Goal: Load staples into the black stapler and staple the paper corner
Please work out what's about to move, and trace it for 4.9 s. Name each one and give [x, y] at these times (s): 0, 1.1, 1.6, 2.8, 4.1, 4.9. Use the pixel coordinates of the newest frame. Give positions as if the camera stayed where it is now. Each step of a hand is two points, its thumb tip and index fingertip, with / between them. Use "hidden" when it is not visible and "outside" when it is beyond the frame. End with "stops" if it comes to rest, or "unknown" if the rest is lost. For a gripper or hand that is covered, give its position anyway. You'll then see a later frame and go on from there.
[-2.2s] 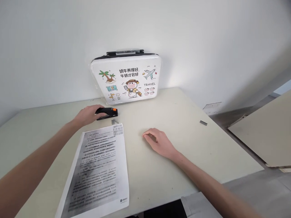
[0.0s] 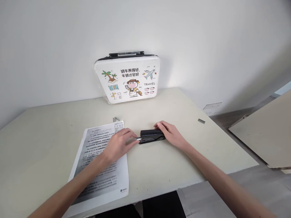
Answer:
printed paper sheets: [103, 163] [103, 163] [103, 163] [103, 163] [103, 163] [99, 173]
black stapler with orange button: [152, 136] [152, 136] [152, 137] [152, 137] [151, 140] [149, 142]
strip of silver staples: [114, 120] [114, 120] hidden [133, 140] hidden hidden
left hand: [138, 140]/[136, 139] [109, 119]/[107, 119] [110, 119]/[108, 120] [133, 140]/[134, 140] [144, 148]/[139, 144] [110, 129]/[107, 130]
right hand: [159, 124]/[156, 130] [158, 124]/[155, 130] [158, 124]/[155, 130] [158, 124]/[155, 130] [152, 138]/[149, 135] [150, 146]/[150, 140]

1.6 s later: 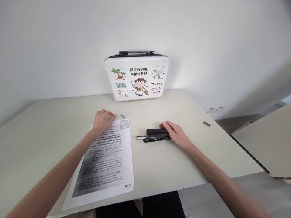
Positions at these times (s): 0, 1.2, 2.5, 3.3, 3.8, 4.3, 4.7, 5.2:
printed paper sheets: [103, 159] [103, 159] [103, 159] [104, 167] [115, 174] stops
black stapler with orange button: [158, 135] [158, 135] [157, 138] [155, 140] [156, 141] [156, 140] [152, 141] [145, 143]
left hand: [116, 115]/[113, 116] [139, 137]/[140, 137] [149, 145]/[144, 141] [116, 125]/[112, 126] [123, 129]/[121, 133] [124, 130]/[125, 128] [136, 158]/[143, 151] [137, 161]/[145, 152]
right hand: [164, 123]/[160, 129] [164, 123]/[160, 129] [158, 136]/[155, 133] [156, 144]/[156, 138] [156, 144]/[156, 139] [156, 143]/[156, 139] [151, 128]/[150, 132] [136, 134]/[134, 133]

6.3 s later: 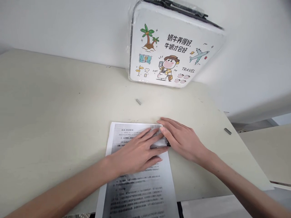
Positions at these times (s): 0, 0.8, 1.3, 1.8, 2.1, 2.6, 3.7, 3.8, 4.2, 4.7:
printed paper sheets: [137, 173] [138, 168] [136, 175] [135, 181] [137, 182] [143, 184] [200, 132] [202, 132] [204, 134] [204, 134]
black stapler with orange button: [174, 141] [179, 138] [175, 141] [193, 143] [197, 143] [200, 143] [248, 159] [247, 160] [200, 139] [150, 120]
left hand: [163, 161]/[170, 150] [161, 159]/[166, 149] [160, 159]/[169, 151] [158, 158]/[167, 152] [160, 157]/[171, 146] [139, 156]/[150, 138] [201, 128]/[194, 112] [199, 125]/[194, 112] [152, 121]/[152, 118] [129, 103]/[129, 107]
right hand: [163, 128]/[157, 125] [160, 131]/[155, 121] [171, 134]/[164, 126] [195, 147]/[195, 140] [198, 148]/[198, 141] [203, 149]/[200, 141] [250, 166]/[251, 159] [251, 167]/[251, 160] [202, 144]/[200, 137] [150, 124]/[150, 117]

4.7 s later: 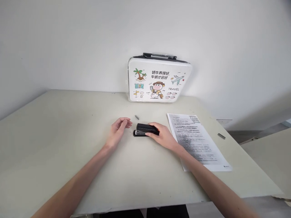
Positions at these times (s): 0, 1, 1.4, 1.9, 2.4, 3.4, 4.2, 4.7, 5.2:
printed paper sheets: [195, 139] [195, 139] [195, 139] [195, 139] [195, 139] [195, 139] [195, 139] [195, 139] [187, 148]
black stapler with orange button: [146, 130] [147, 130] [149, 130] [142, 134] [148, 129] [130, 118] [132, 115] stops
strip of silver staples: hidden hidden hidden [129, 135] [129, 133] [127, 131] hidden hidden [223, 141]
left hand: [129, 119]/[130, 122] [123, 117]/[126, 120] [125, 118]/[131, 121] [126, 123]/[134, 125] [130, 127]/[132, 120] [122, 122]/[125, 124] [134, 124]/[139, 129] [143, 131]/[144, 135] [138, 121]/[139, 121]
right hand: [146, 133]/[146, 128] [156, 124]/[151, 129] [151, 133]/[151, 130] [150, 138]/[142, 141] [159, 134]/[150, 131] [132, 121]/[134, 116] [195, 137]/[194, 136] [221, 145]/[217, 138] [204, 167]/[198, 151]

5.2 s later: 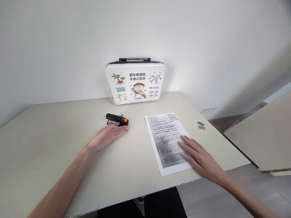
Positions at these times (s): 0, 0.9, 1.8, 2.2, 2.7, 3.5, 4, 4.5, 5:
printed paper sheets: [168, 141] [118, 168] [108, 168] [110, 165] stops
black stapler with orange button: [117, 120] [117, 120] [126, 120] [154, 132] [159, 137] stops
strip of silver staples: [122, 115] [122, 115] [122, 115] [122, 115] [122, 115] [130, 126] [131, 128] [132, 130] [133, 133]
left hand: [119, 125]/[122, 124] [110, 150]/[111, 135] [96, 153]/[93, 136] [98, 150]/[94, 134] [115, 124]/[115, 120] [131, 121]/[132, 123] [152, 141]/[149, 139] [130, 141]/[128, 138] [131, 135]/[134, 136]
right hand: [184, 156]/[178, 142] [136, 175]/[128, 158] [131, 122]/[130, 117] [159, 134]/[157, 129] [166, 132]/[161, 133] [169, 126]/[163, 129] [164, 136]/[162, 134] stops

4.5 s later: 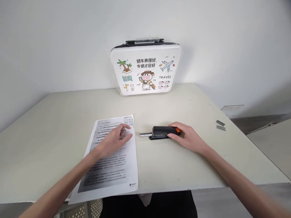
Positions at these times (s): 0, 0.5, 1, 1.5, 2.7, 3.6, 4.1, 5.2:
printed paper sheets: [109, 156] [109, 156] [109, 156] [109, 156] [109, 156] [111, 159] [117, 172] [121, 173]
black stapler with orange button: [165, 132] [164, 132] [166, 132] [166, 132] [165, 137] [162, 138] [159, 141] [146, 141]
strip of silver staples: [133, 123] [134, 126] [137, 123] [142, 133] hidden hidden hidden hidden
left hand: [131, 134]/[130, 131] [132, 129]/[136, 130] [135, 125]/[138, 129] [146, 135]/[149, 133] [154, 145]/[152, 139] [118, 120]/[116, 120] [128, 128]/[126, 129] [137, 162]/[147, 151]
right hand: [169, 133]/[168, 132] [169, 133]/[168, 132] [169, 133]/[169, 132] [170, 133]/[169, 132] [169, 138]/[167, 135] [168, 140]/[166, 136] [165, 143]/[164, 138] [142, 130]/[141, 127]

